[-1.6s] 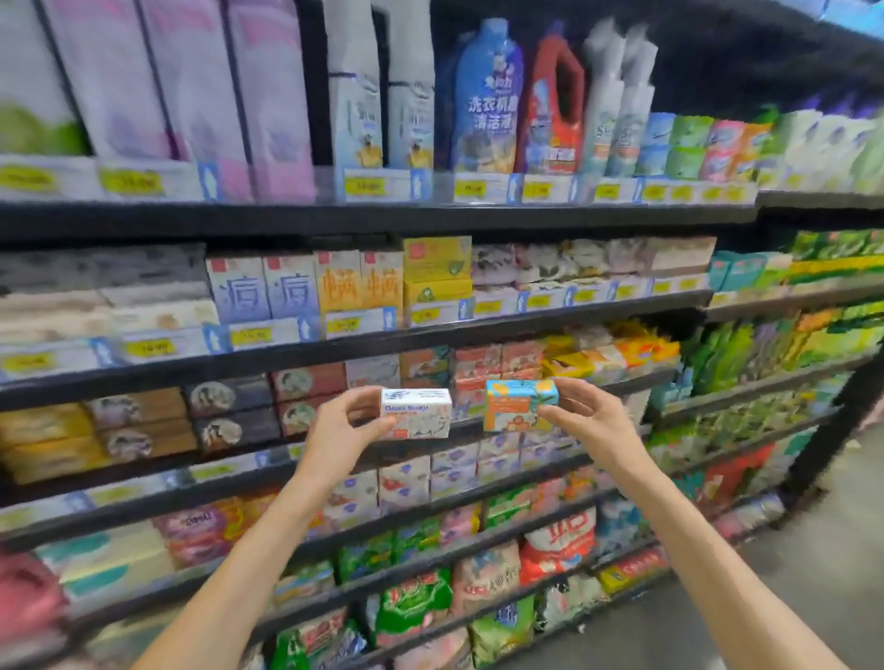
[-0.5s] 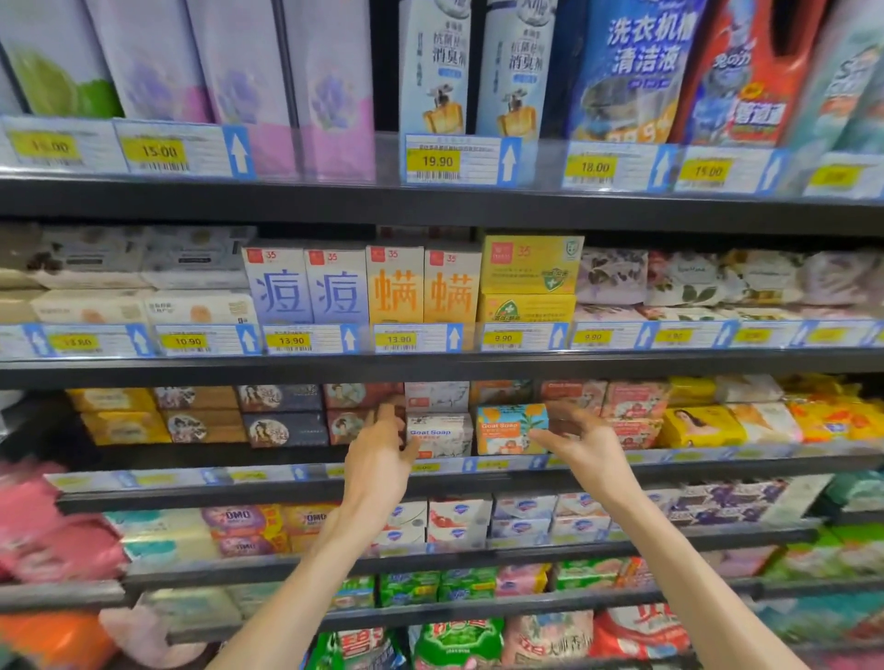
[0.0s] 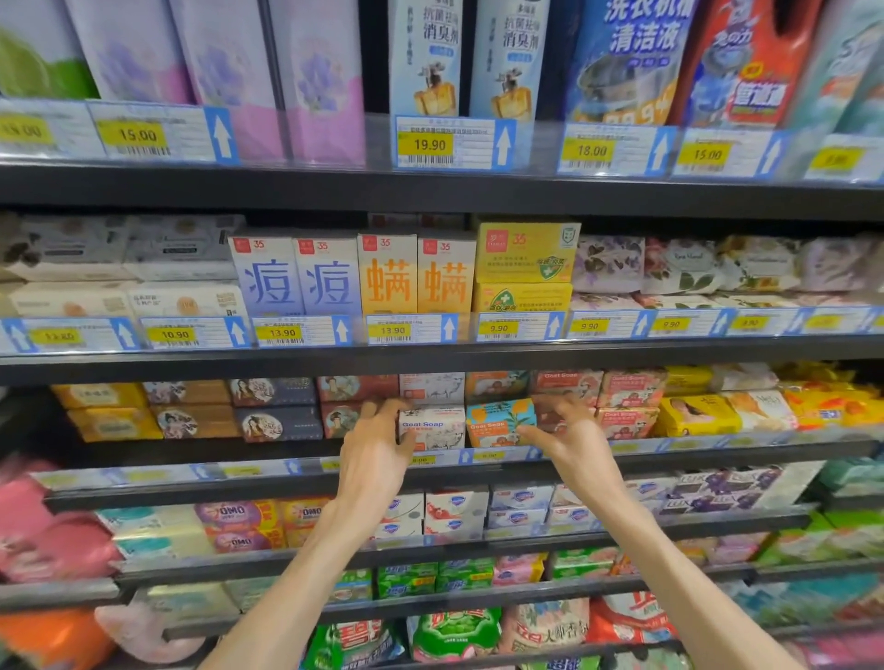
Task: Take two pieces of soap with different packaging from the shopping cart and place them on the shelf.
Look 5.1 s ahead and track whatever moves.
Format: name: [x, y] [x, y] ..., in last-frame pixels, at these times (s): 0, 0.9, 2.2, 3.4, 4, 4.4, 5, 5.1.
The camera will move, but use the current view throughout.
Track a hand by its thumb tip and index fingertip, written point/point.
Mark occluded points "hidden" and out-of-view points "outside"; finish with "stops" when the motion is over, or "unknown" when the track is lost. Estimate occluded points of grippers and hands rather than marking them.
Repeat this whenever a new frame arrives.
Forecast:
orange and teal soap box: [501, 424] [498, 423] [520, 457] hidden hidden hidden hidden hidden
left hand: [410, 429]/[407, 406] [414, 427]/[407, 405] outside unknown
right hand: [521, 427]/[533, 406] [517, 424]/[525, 413] outside unknown

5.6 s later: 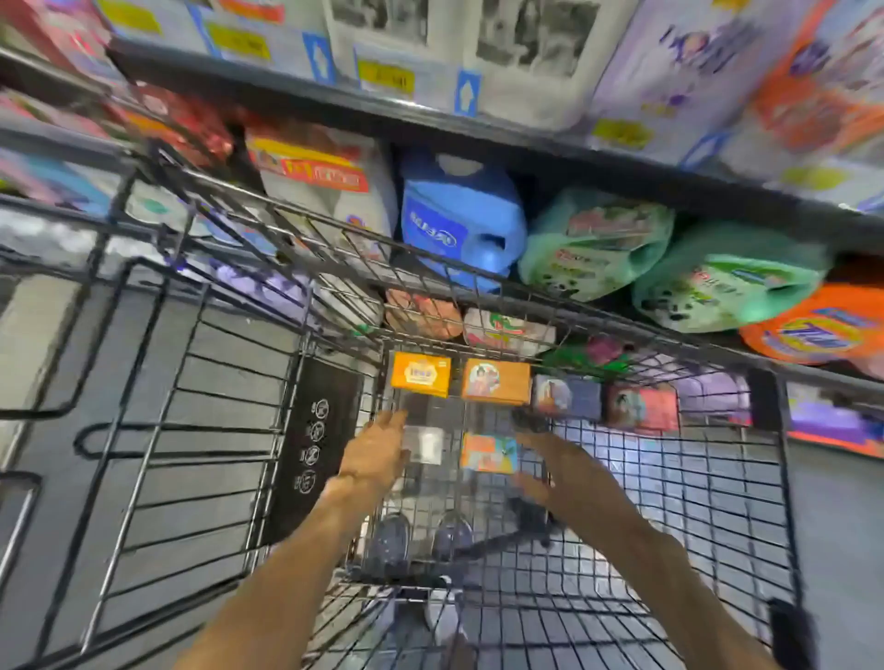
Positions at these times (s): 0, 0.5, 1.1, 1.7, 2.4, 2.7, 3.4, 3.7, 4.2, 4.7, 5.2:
white Goat Soap box: [421, 445] [421, 445] [420, 466] [447, 444] hidden hidden hidden hidden hidden hidden hidden
orange and teal soap box: [489, 453] [489, 453] [489, 452] [528, 455] hidden hidden hidden hidden hidden hidden hidden
left hand: [403, 450]/[401, 415] [406, 462]/[404, 428] [414, 488]/[401, 451] [432, 465]/[428, 434] unknown
right hand: [523, 472]/[521, 434] [507, 475]/[508, 446] [484, 461]/[505, 453] [543, 466]/[557, 453] unknown

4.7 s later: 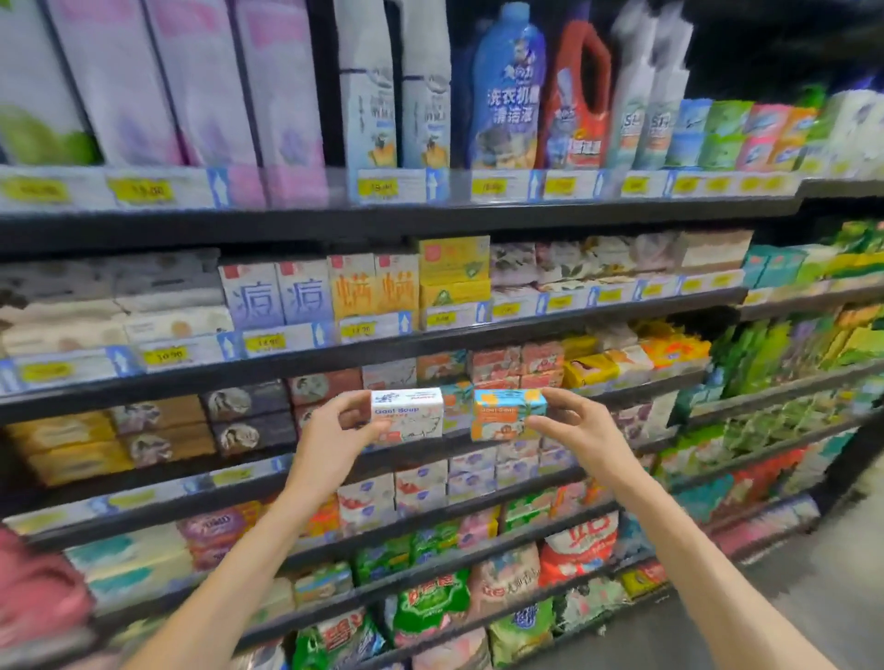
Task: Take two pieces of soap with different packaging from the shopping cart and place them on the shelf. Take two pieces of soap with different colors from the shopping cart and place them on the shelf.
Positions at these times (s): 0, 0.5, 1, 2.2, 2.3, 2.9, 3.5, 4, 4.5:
white Goat Soap box: [406, 413] [396, 394] [395, 384] [395, 383] [395, 383] [397, 385] [397, 385] hidden hidden
orange and teal soap box: [508, 414] [466, 386] [456, 383] [447, 376] [447, 376] [449, 374] [449, 374] hidden hidden
left hand: [388, 425]/[378, 396] [383, 392]/[363, 385] [381, 388]/[370, 372] [379, 390]/[368, 370] [379, 389]/[369, 369] [374, 403]/[353, 379] outside/[193, 664] unknown
right hand: [530, 421]/[533, 393] [484, 388]/[488, 366] [470, 378]/[479, 365] [466, 380]/[466, 356] [466, 378]/[466, 354] [452, 395]/[449, 374] [304, 597]/[272, 570] unknown

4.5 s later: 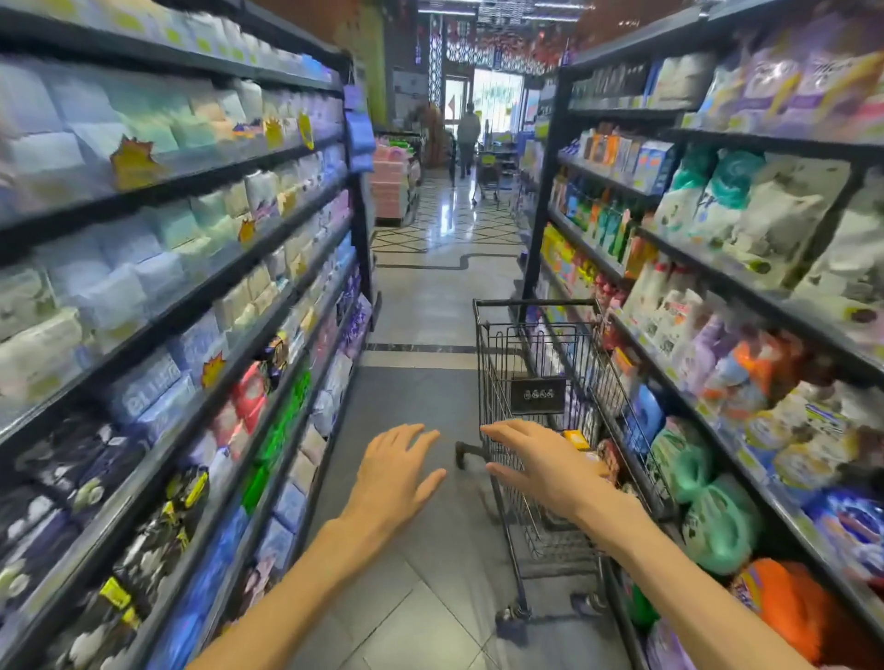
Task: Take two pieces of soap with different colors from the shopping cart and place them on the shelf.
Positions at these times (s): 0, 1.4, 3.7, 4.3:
dark blue soap box: hidden [580, 363] [578, 474] [603, 441]
coral red soap box: [624, 528] [624, 528] [613, 513] [621, 466]
left hand: [442, 473]/[430, 443] [584, 333]/[596, 334] [574, 463]/[582, 463] [594, 430]/[605, 426]
right hand: [488, 463]/[483, 425] [605, 340]/[628, 330] [633, 507]/[634, 512] [618, 460]/[627, 459]

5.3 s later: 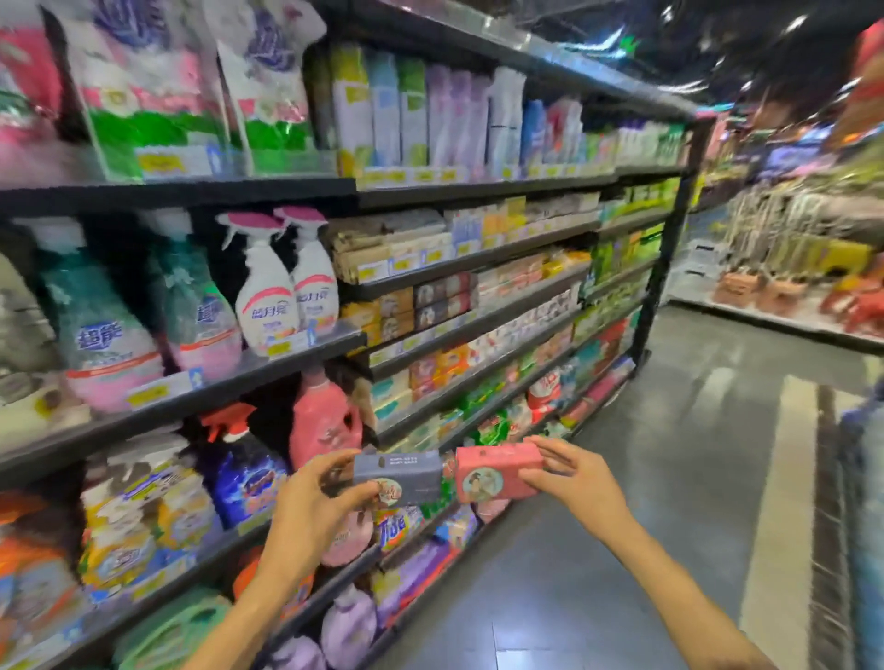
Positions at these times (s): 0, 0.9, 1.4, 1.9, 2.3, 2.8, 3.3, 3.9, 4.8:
dark blue soap box: [398, 478] [546, 326] [488, 299] [447, 307] [435, 318] stops
coral red soap box: [497, 471] [616, 330] [536, 288] [497, 283] [485, 286] [476, 290] [472, 298] [471, 294] [478, 292]
left hand: [379, 494]/[367, 465] [546, 322]/[533, 308] [493, 292]/[475, 285] [452, 300]/[433, 296] [440, 312]/[422, 311] [433, 313]/[421, 307] [432, 314]/[421, 308] [435, 312]/[424, 306] [445, 325]/[430, 314]
right hand: [525, 483]/[528, 446] [635, 329]/[637, 313] [549, 288]/[545, 276] [504, 283]/[496, 274] [491, 287]/[483, 279] [481, 291]/[476, 283] [479, 302]/[474, 292] [469, 305]/[470, 299] [461, 321]/[451, 312]

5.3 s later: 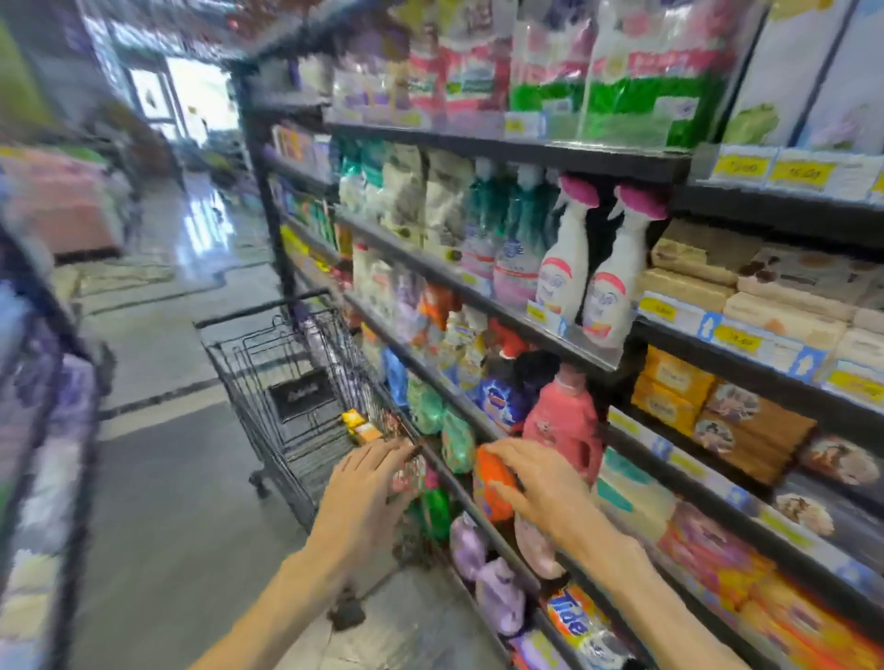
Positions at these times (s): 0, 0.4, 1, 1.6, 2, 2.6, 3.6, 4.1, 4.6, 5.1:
dark blue soap box: [382, 456] [382, 456] [382, 456] [382, 456] [382, 456] [382, 456] [352, 454] [341, 443] [344, 398] [354, 341]
coral red soap box: [398, 479] [398, 479] [398, 479] [398, 479] [398, 479] [398, 479] [396, 477] [373, 462] [365, 417] [362, 387]
left hand: [414, 495]/[410, 454] [198, 457]/[201, 425] [183, 375]/[185, 356] [308, 347]/[321, 336] [333, 397]/[350, 393] [373, 445]/[384, 444] [341, 452]/[351, 446] [332, 443]/[343, 437] [334, 397]/[345, 393] [344, 337]/[364, 332]
right hand: [492, 489]/[490, 460] [260, 440]/[259, 407] [223, 365]/[222, 337] [330, 346]/[345, 335] [352, 392]/[369, 390] [357, 455]/[370, 449] [391, 473]/[397, 479] [374, 467]/[378, 464] [366, 424]/[370, 418] [350, 398]/[366, 387]

